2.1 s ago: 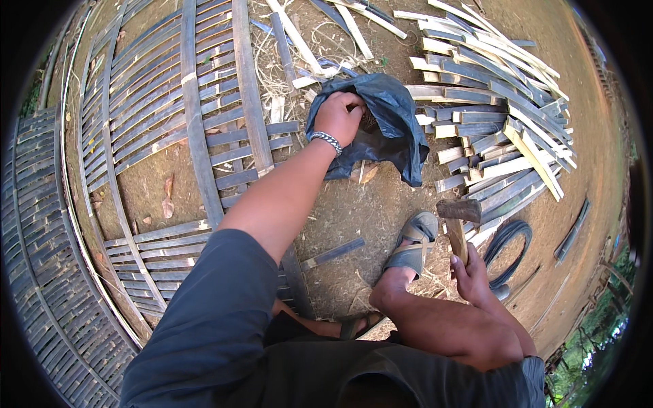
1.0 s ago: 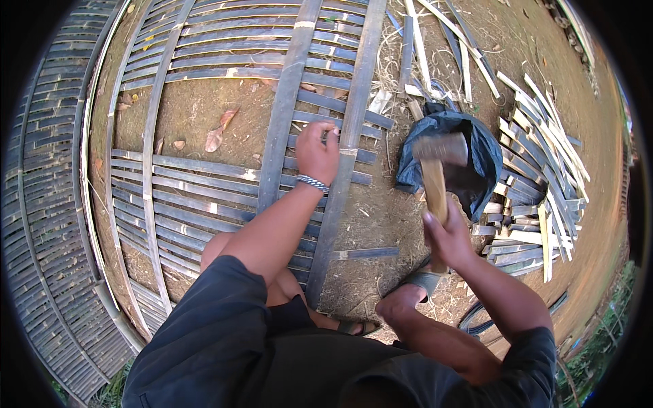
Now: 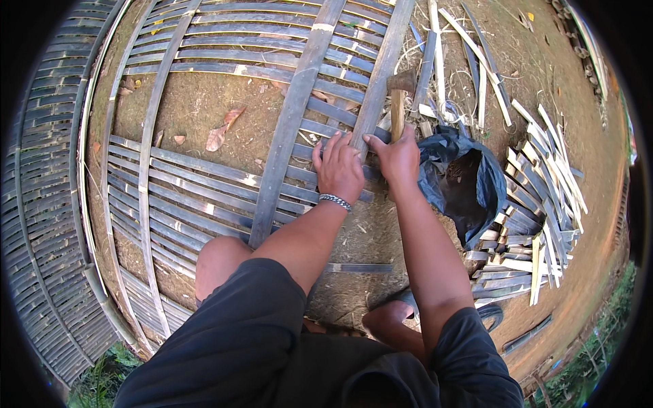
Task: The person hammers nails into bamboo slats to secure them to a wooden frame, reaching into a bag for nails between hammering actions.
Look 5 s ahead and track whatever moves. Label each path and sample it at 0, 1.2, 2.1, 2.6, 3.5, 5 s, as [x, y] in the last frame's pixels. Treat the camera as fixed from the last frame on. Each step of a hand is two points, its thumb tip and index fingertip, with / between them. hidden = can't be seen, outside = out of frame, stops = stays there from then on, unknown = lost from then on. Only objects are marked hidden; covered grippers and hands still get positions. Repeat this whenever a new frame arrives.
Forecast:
wooden-handled hatchet: [398, 104] [390, 102] [420, 105] [404, 151] [387, 163] [391, 159]
left hand: [355, 156]/[355, 153] [356, 144]/[355, 144] [357, 147]/[355, 146] [358, 146]/[355, 144] [358, 148]/[357, 145] [345, 154]/[340, 131]
right hand: [369, 138]/[402, 130] [364, 140]/[393, 131] [397, 136]/[412, 129] [397, 187]/[404, 170] [387, 196]/[394, 175] [401, 192]/[399, 171]

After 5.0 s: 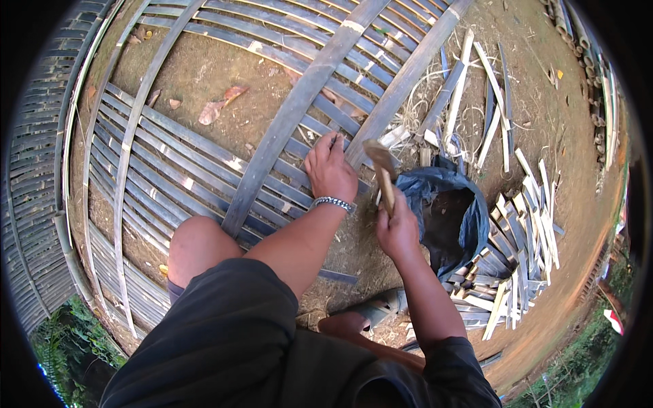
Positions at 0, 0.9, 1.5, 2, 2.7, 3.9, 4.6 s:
wooden-handled hatchet: [384, 173] [359, 203] [355, 192] [382, 229] [391, 178] [384, 168] [477, 299]
left hand: [339, 157]/[340, 133] [341, 162]/[334, 136] [341, 171]/[329, 138] [337, 166]/[329, 139] [339, 166]/[331, 140] [341, 164]/[335, 141] [396, 181]/[406, 181]
right hand: [385, 209]/[388, 188] [381, 222]/[378, 197] [389, 214]/[384, 190] [379, 224]/[380, 199] [378, 207]/[383, 191] [387, 210]/[390, 204] [446, 307]/[447, 304]

